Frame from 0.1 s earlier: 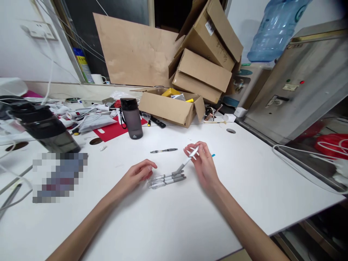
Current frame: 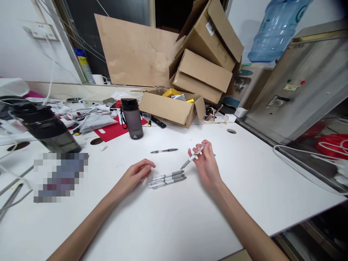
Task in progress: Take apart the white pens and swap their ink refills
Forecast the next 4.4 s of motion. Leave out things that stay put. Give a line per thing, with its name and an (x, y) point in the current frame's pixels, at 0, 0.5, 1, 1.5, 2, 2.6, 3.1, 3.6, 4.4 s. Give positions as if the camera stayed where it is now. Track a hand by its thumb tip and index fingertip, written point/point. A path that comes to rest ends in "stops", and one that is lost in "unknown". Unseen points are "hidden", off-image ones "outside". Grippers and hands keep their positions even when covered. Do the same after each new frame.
white pen with gray grip: (193, 157) (196, 158) (196, 159) (197, 159) (196, 158) (196, 160) (196, 159) (196, 159) (166, 175)
left hand: (151, 165)/(155, 168) (150, 168)/(153, 170) (150, 169)/(154, 172) (151, 170)/(155, 173) (151, 170)/(155, 173) (152, 170)/(155, 173) (151, 170)/(155, 173) (152, 170)/(155, 173) (163, 176)/(165, 174)
right hand: (207, 143)/(203, 146) (210, 145)/(211, 147) (210, 145)/(209, 148) (211, 144)/(210, 149) (210, 145)/(211, 147) (210, 145)/(210, 147) (210, 146)/(210, 148) (211, 146)/(211, 148) (170, 177)/(164, 176)

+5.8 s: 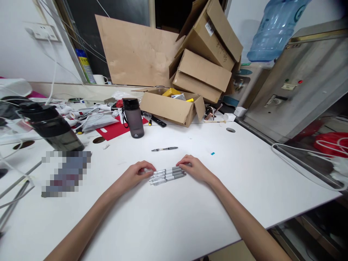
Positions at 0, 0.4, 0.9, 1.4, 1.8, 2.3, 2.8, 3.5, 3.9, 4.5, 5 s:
clear pen barrel with dark clip: (160, 149) (160, 149) (160, 149) (161, 149) (162, 151) (157, 161) (158, 163) (158, 168) stops
dark gray pen grip section: (173, 148) (173, 148) (173, 148) (173, 148) (176, 149) (174, 158) (171, 162) (172, 164) (173, 162) (174, 163) (176, 162)
left hand: (153, 171)/(156, 172) (152, 169)/(155, 172) (148, 160)/(148, 154) (151, 151)/(150, 149) (150, 157)/(153, 152) (155, 163)/(155, 159) (157, 166)/(159, 164) (160, 169)/(156, 178) (159, 167)/(157, 176) stops
right hand: (180, 165)/(176, 167) (180, 165)/(176, 168) (184, 156)/(180, 150) (180, 153)/(177, 146) (182, 151)/(181, 146) (176, 158)/(177, 157) (175, 160)/(172, 165) (179, 164)/(176, 171) (175, 161)/(172, 166) (172, 165)/(170, 161) (172, 165)/(169, 164)

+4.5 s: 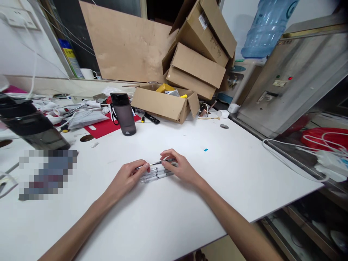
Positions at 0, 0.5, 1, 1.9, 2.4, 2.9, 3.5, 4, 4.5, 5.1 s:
clear pen barrel with dark clip: (147, 165) (146, 165) (146, 165) (145, 160) (146, 162) (145, 160) (147, 163) (146, 160) (143, 158) (145, 161)
dark gray pen grip section: (165, 160) (167, 159) (168, 159) (178, 148) (176, 150) (181, 147) (172, 162) (177, 160) (178, 154) (179, 154)
thin black ink refill: hidden (155, 163) (156, 163) (161, 154) (160, 156) (161, 154) (159, 159) (164, 155) (169, 146) (169, 147)
left hand: (150, 164)/(148, 175) (149, 163)/(148, 174) (150, 163)/(149, 175) (144, 159)/(145, 172) (145, 159)/(147, 172) (143, 159)/(146, 172) (146, 161)/(148, 173) (143, 158)/(146, 171) (141, 157)/(144, 169) (142, 158)/(147, 168)
right hand: (163, 162)/(161, 158) (163, 163)/(160, 162) (164, 161)/(161, 160) (175, 149)/(174, 146) (172, 151)/(171, 148) (178, 148)/(177, 146) (168, 155)/(169, 162) (174, 151)/(175, 160) (178, 147)/(177, 151) (179, 148)/(177, 147)

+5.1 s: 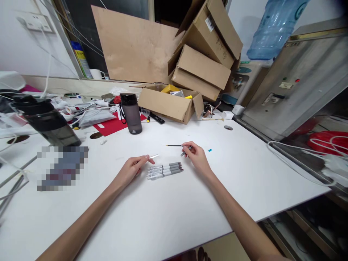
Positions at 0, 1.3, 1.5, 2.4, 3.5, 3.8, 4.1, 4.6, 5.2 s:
dark gray pen grip section: (184, 153) (187, 153) (191, 152) (195, 154) (189, 151) (190, 154) (190, 156) (188, 158) (180, 156)
thin black ink refill: (175, 146) (178, 143) (181, 142) (183, 144) (179, 142) (178, 144) (176, 148) (174, 150) (164, 156)
left hand: (150, 155)/(153, 165) (149, 155)/(155, 165) (149, 156)/(153, 166) (149, 156)/(153, 167) (149, 157)/(152, 156) (150, 157)/(151, 157) (149, 156)/(152, 156) (150, 156)/(153, 157) (153, 159)/(155, 159)
right hand: (184, 147)/(182, 146) (188, 142)/(186, 148) (191, 141)/(190, 149) (194, 138)/(191, 152) (188, 143)/(186, 143) (189, 141)/(187, 150) (187, 142)/(185, 153) (185, 144)/(183, 154) (173, 156)/(171, 158)

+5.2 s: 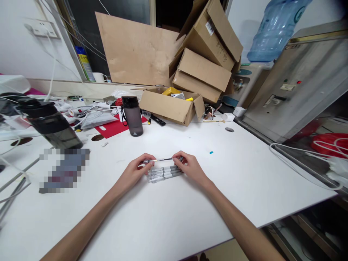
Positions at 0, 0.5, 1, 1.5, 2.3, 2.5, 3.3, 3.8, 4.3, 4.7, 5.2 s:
clear pen barrel with dark clip: (152, 161) (150, 157) (150, 157) (151, 159) (154, 162) (154, 162) (154, 164) (153, 163) (159, 157) (192, 144) (195, 143)
dark gray pen grip section: (181, 159) (183, 152) (185, 150) (181, 152) (170, 160) (172, 161) (170, 161) (170, 162) (176, 158) (180, 156) (183, 153)
left hand: (154, 161)/(156, 162) (152, 159)/(153, 159) (152, 159)/(153, 158) (153, 160)/(154, 159) (158, 163)/(159, 163) (158, 164)/(159, 163) (159, 164)/(160, 165) (157, 163)/(158, 163) (159, 163)/(161, 169) (149, 155)/(156, 160) (149, 156)/(154, 162)
right hand: (174, 159)/(172, 161) (180, 154)/(179, 152) (181, 151)/(181, 150) (179, 153)/(179, 152) (174, 158)/(171, 157) (175, 156)/(172, 158) (173, 158)/(170, 162) (173, 157)/(176, 170) (154, 155)/(152, 163) (199, 129)/(197, 140) (202, 133)/(202, 140)

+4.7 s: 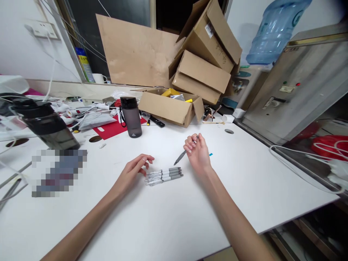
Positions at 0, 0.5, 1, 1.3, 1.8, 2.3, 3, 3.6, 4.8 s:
clear pen barrel with dark clip: (191, 146) (194, 145) (194, 146) (194, 146) (195, 144) (194, 144) (194, 145) (168, 151) (157, 167)
dark gray pen grip section: (179, 158) (182, 155) (180, 156) (181, 156) (180, 155) (179, 155) (180, 155) hidden (171, 166)
left hand: (148, 158)/(155, 163) (147, 158)/(153, 165) (146, 159)/(151, 166) (146, 159)/(151, 167) (145, 159)/(151, 168) (146, 159)/(151, 168) (146, 160)/(151, 168) (149, 162)/(152, 158) (150, 165)/(153, 168)
right hand: (198, 131)/(196, 142) (202, 135)/(201, 142) (200, 136)/(200, 141) (200, 136)/(200, 138) (201, 136)/(199, 137) (201, 136)/(198, 138) (201, 137)/(199, 138) (170, 153)/(170, 149) (175, 165)/(172, 165)

